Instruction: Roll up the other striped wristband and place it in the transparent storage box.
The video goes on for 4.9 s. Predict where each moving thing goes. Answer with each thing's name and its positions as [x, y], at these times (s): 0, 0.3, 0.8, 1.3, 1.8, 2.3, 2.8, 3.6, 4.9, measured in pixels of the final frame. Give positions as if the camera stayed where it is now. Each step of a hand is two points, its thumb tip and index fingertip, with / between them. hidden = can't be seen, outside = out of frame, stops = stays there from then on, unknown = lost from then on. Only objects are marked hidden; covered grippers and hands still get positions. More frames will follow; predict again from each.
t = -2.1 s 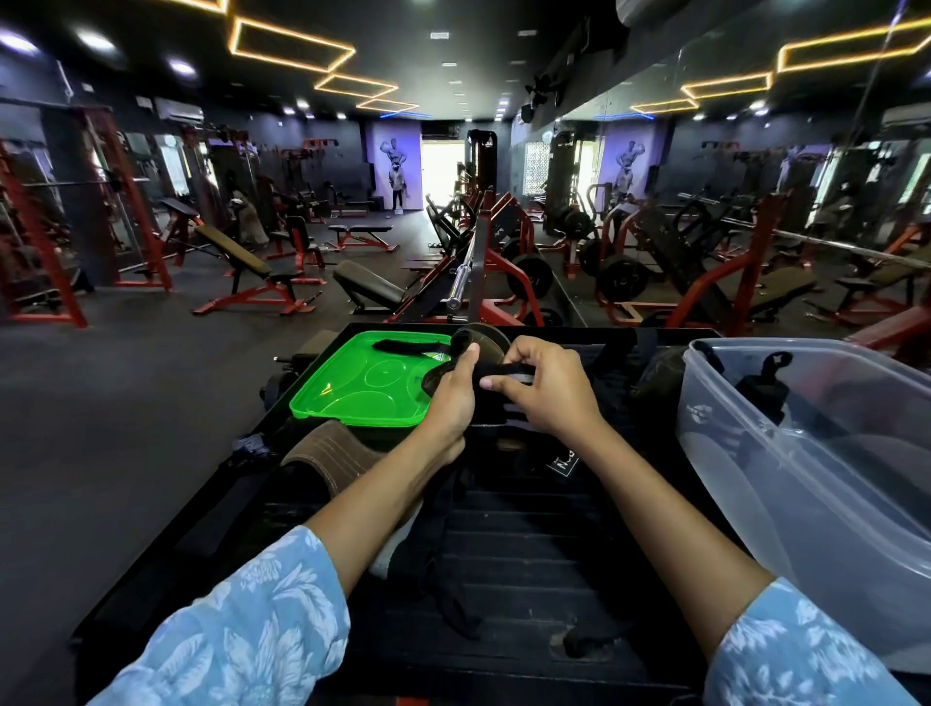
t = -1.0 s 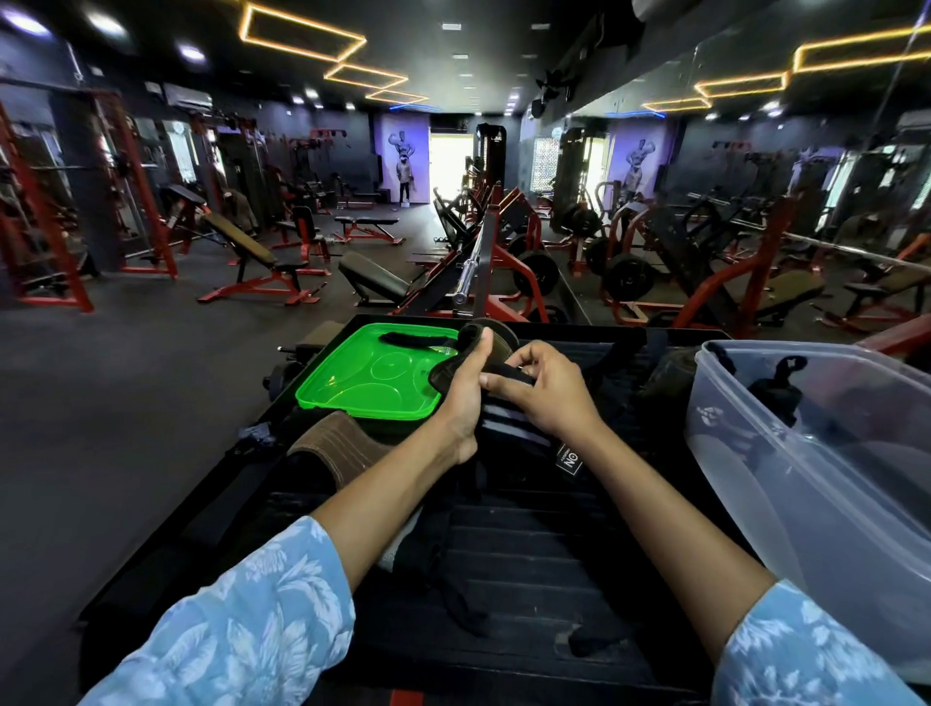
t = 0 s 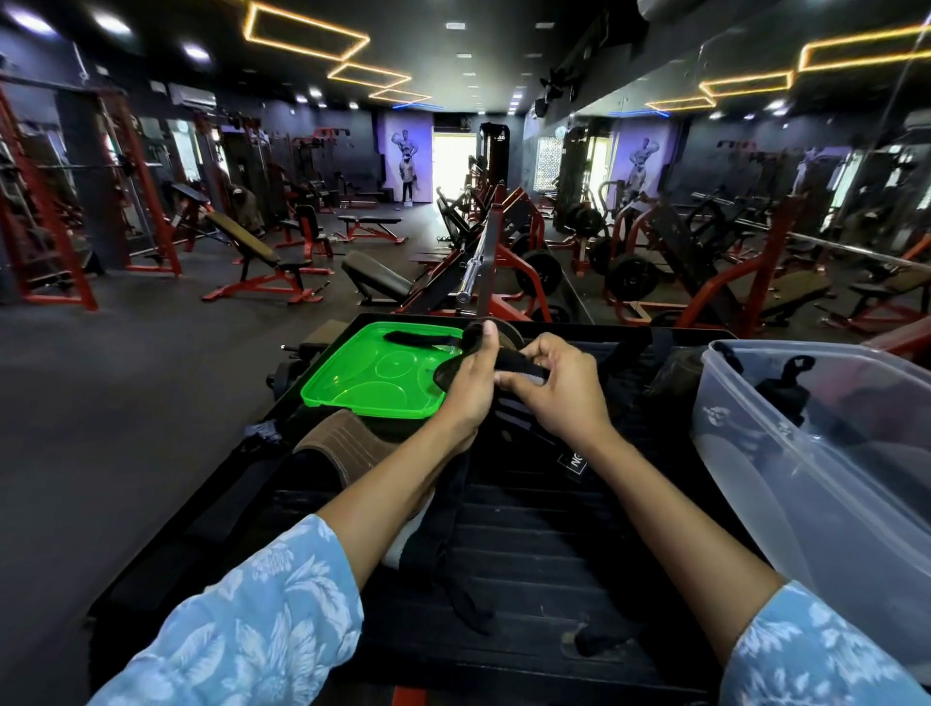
black wristband with thin grey stripes: [511, 387] [488, 392] [495, 393] [513, 372] [490, 382] [501, 383] [470, 384] [472, 379] [468, 363]
left hand: [491, 316]/[523, 363] [456, 312]/[511, 348] [462, 321]/[516, 364] [485, 321]/[544, 363] [456, 305]/[518, 354] [479, 305]/[515, 358] [432, 297]/[475, 358] [411, 313]/[442, 356] [439, 307]/[465, 368]
right hand: [487, 374]/[515, 365] [473, 391]/[486, 363] [482, 396]/[476, 351] [486, 376]/[514, 350] [470, 389]/[484, 348] [482, 378]/[498, 362] [478, 395]/[495, 396] [473, 375]/[480, 379] [449, 385]/[472, 344]

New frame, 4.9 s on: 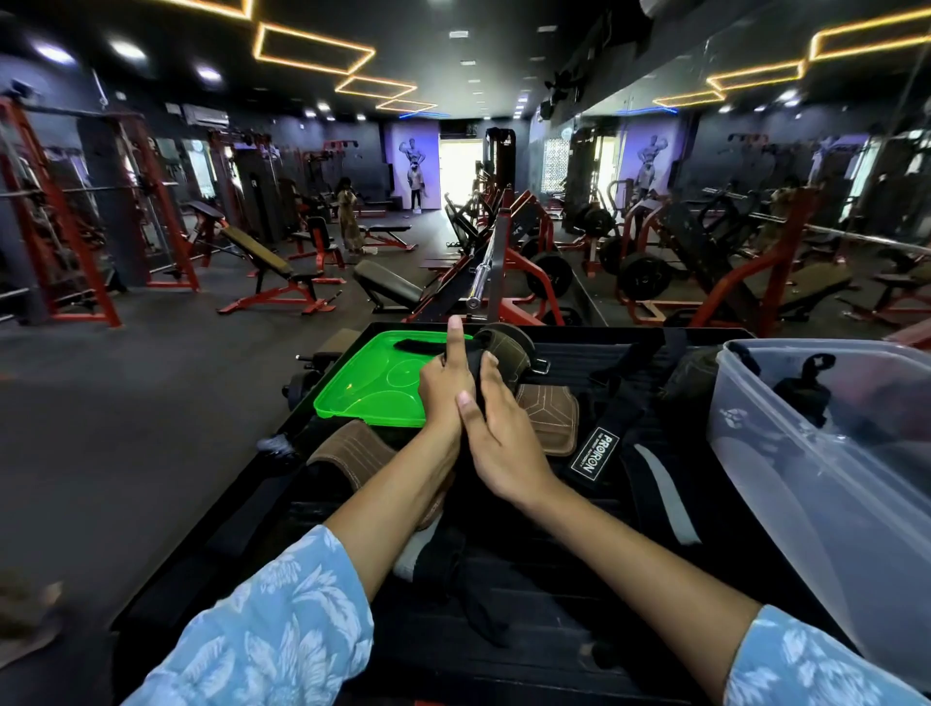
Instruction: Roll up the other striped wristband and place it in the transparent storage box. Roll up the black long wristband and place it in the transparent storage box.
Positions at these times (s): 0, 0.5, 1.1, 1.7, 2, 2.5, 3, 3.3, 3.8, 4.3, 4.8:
black wristband with thin grey stripes: [477, 371] [498, 371] [527, 384] [621, 383] [792, 360] [866, 430] [835, 443] [827, 461] stops
long black wristband with one wide grey stripe: [432, 550] [432, 550] [432, 550] [432, 550] [432, 550] [432, 550] [432, 550] [432, 550] [432, 550] [466, 541] [455, 533]
left hand: [447, 315]/[475, 376] [475, 324]/[517, 344] [517, 368]/[532, 371] [609, 345]/[613, 389] [761, 352]/[769, 377] [778, 361]/[712, 368] [781, 380]/[711, 396] [771, 391]/[764, 417] [597, 449]/[596, 461] [477, 516]/[449, 479] [469, 518]/[399, 486]
right hand: [459, 393]/[481, 352] [489, 368]/[487, 369] [537, 340]/[527, 396] [604, 364]/[610, 339] [788, 336]/[764, 312] [887, 428]/[851, 402] [847, 398]/[829, 402] [826, 389]/[819, 382] [620, 435]/[643, 448] [525, 509]/[537, 521] [451, 499]/[471, 514]

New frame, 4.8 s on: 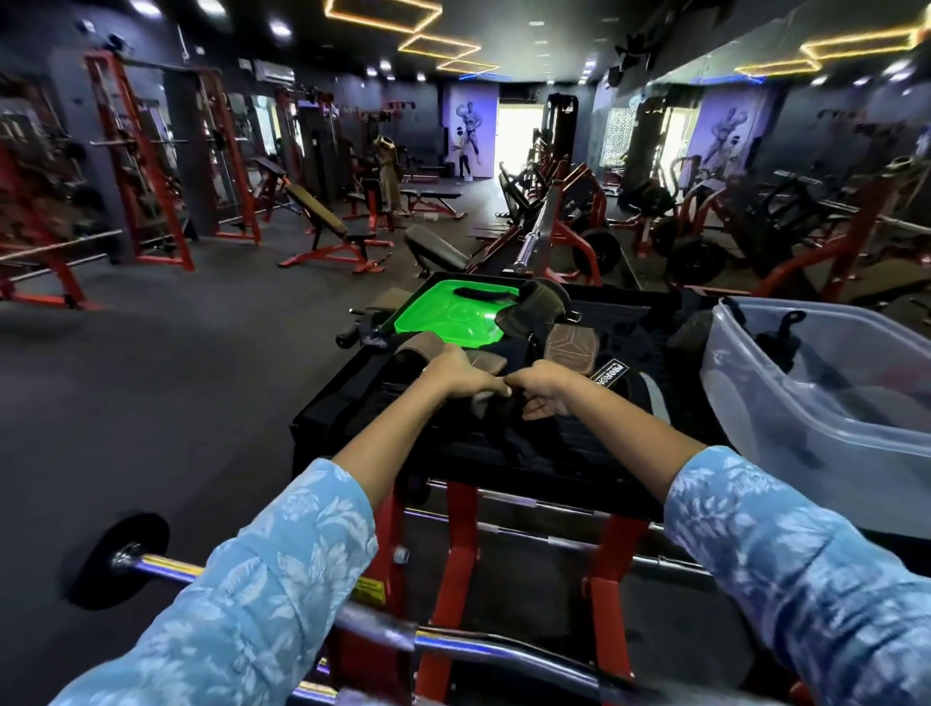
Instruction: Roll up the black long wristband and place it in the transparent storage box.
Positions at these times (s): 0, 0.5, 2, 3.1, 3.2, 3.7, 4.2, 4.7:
long black wristband with one wide grey stripe: [499, 402] [556, 354] [598, 281] [545, 342] [544, 349] [516, 405] [519, 407] [521, 413]
left hand: [510, 389]/[462, 372] [532, 329]/[504, 344] [576, 266]/[569, 235] [505, 221]/[492, 240] [513, 227]/[488, 246] [532, 259]/[531, 292] [548, 288]/[551, 301] [550, 302]/[555, 307]
right hand: [498, 383]/[511, 392] [579, 325]/[589, 328] [640, 271]/[618, 259] [513, 329]/[516, 322] [511, 363]/[531, 358] [549, 302]/[550, 277] [557, 291]/[563, 288] [568, 300]/[561, 298]

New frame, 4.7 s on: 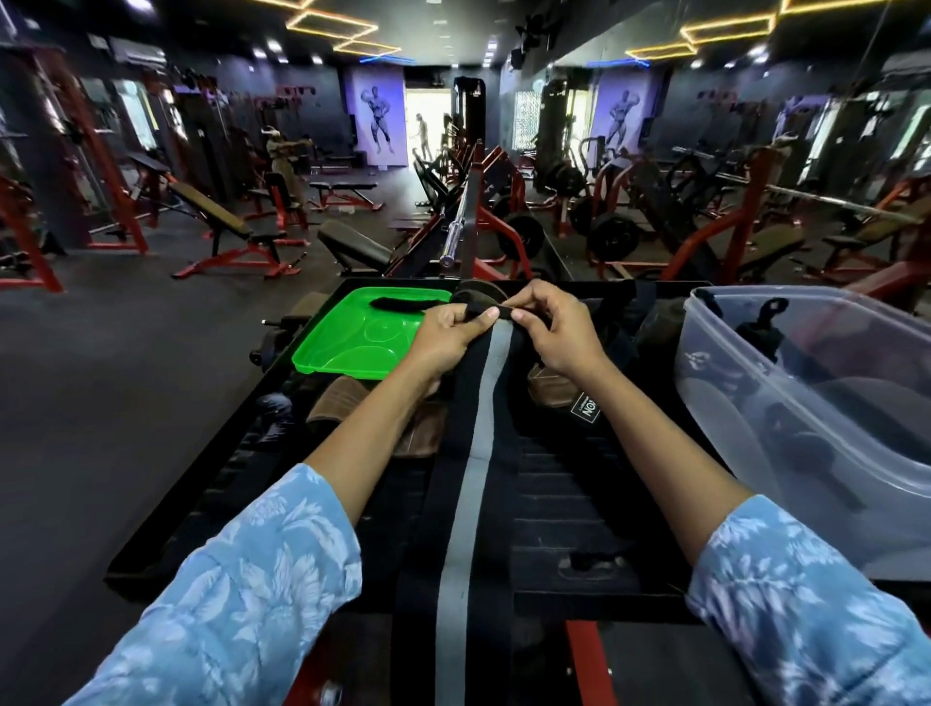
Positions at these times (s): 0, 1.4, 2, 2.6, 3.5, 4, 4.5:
long black wristband with one wide grey stripe: [473, 473] [466, 463] [496, 422] [479, 417] [506, 350] [503, 347] [514, 335]
left hand: [493, 317]/[501, 324] [487, 320]/[492, 328] [478, 279]/[489, 306] [501, 314]/[501, 314] [508, 313]/[514, 300] [448, 259]/[537, 318] [515, 293]/[531, 316]
right hand: [516, 312]/[507, 311] [494, 323]/[498, 322] [535, 288]/[538, 280] [503, 304]/[513, 273] [507, 297]/[527, 303] [482, 324]/[476, 297] [496, 312]/[519, 311]

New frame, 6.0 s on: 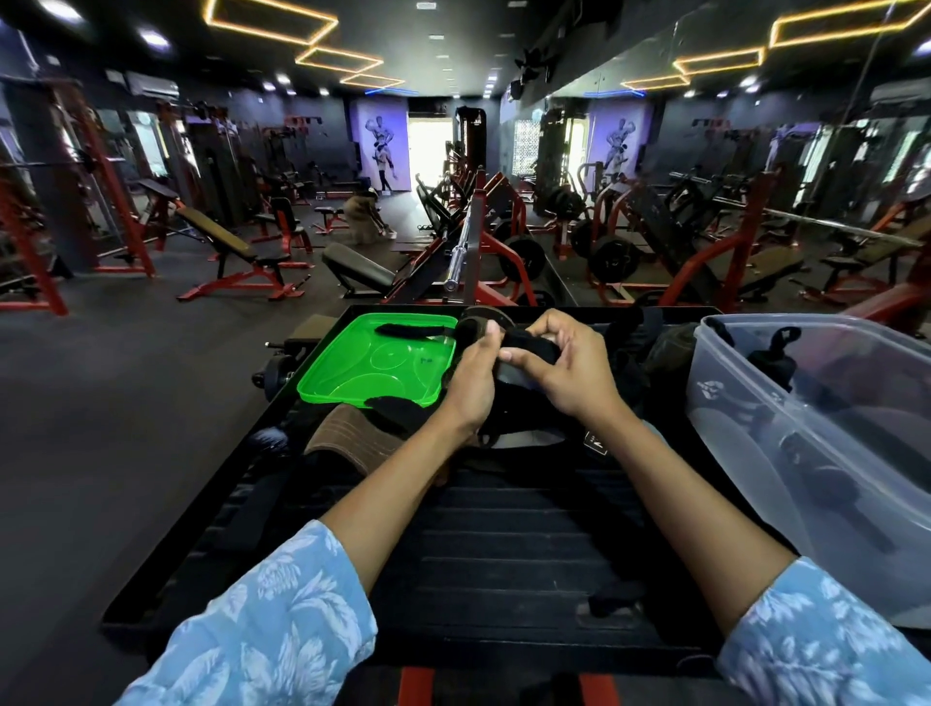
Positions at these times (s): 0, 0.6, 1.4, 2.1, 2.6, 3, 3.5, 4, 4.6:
long black wristband with one wide grey stripe: [521, 367] [503, 366] [504, 382] [503, 368] [497, 373] [521, 371] [500, 366] stops
left hand: [516, 315]/[526, 347] [484, 334]/[509, 347] [471, 298]/[517, 345] [482, 316]/[513, 346] [459, 309]/[525, 347] [509, 326]/[533, 341] [474, 325]/[495, 344] [460, 312]/[515, 359] [462, 309]/[511, 343]
right hand: [498, 352]/[523, 348] [487, 359]/[503, 343] [480, 369]/[502, 361] [490, 358]/[504, 354] [474, 380]/[472, 347] [497, 363]/[522, 346] [478, 364]/[495, 351] [470, 390]/[473, 365] [475, 365]/[510, 372]

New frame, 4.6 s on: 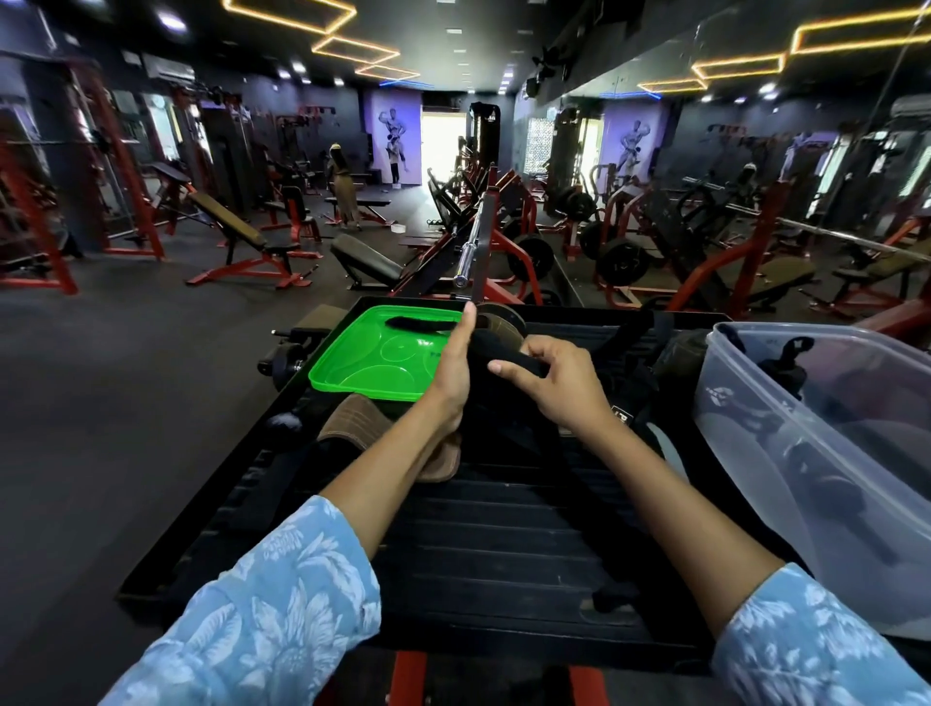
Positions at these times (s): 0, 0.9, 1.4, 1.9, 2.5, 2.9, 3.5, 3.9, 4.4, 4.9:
long black wristband with one wide grey stripe: [505, 364] [511, 374] [494, 373] [508, 376] [525, 365] [507, 379] [508, 372] [514, 377] [508, 370] [501, 374]
left hand: [477, 305]/[523, 340] [479, 313]/[534, 355] [448, 307]/[490, 342] [459, 313]/[525, 345] [505, 329]/[542, 355] [465, 336]/[493, 356] [471, 309]/[525, 341] [497, 316]/[550, 365] [502, 344]/[520, 352] [465, 307]/[522, 349]
right hand: [488, 360]/[521, 370] [488, 377]/[517, 375] [474, 373]/[506, 376] [485, 381]/[508, 362] [498, 364]/[527, 361] [487, 386]/[510, 376] [489, 377]/[507, 362] [487, 385]/[507, 368] [479, 377]/[514, 346] [471, 386]/[488, 351]

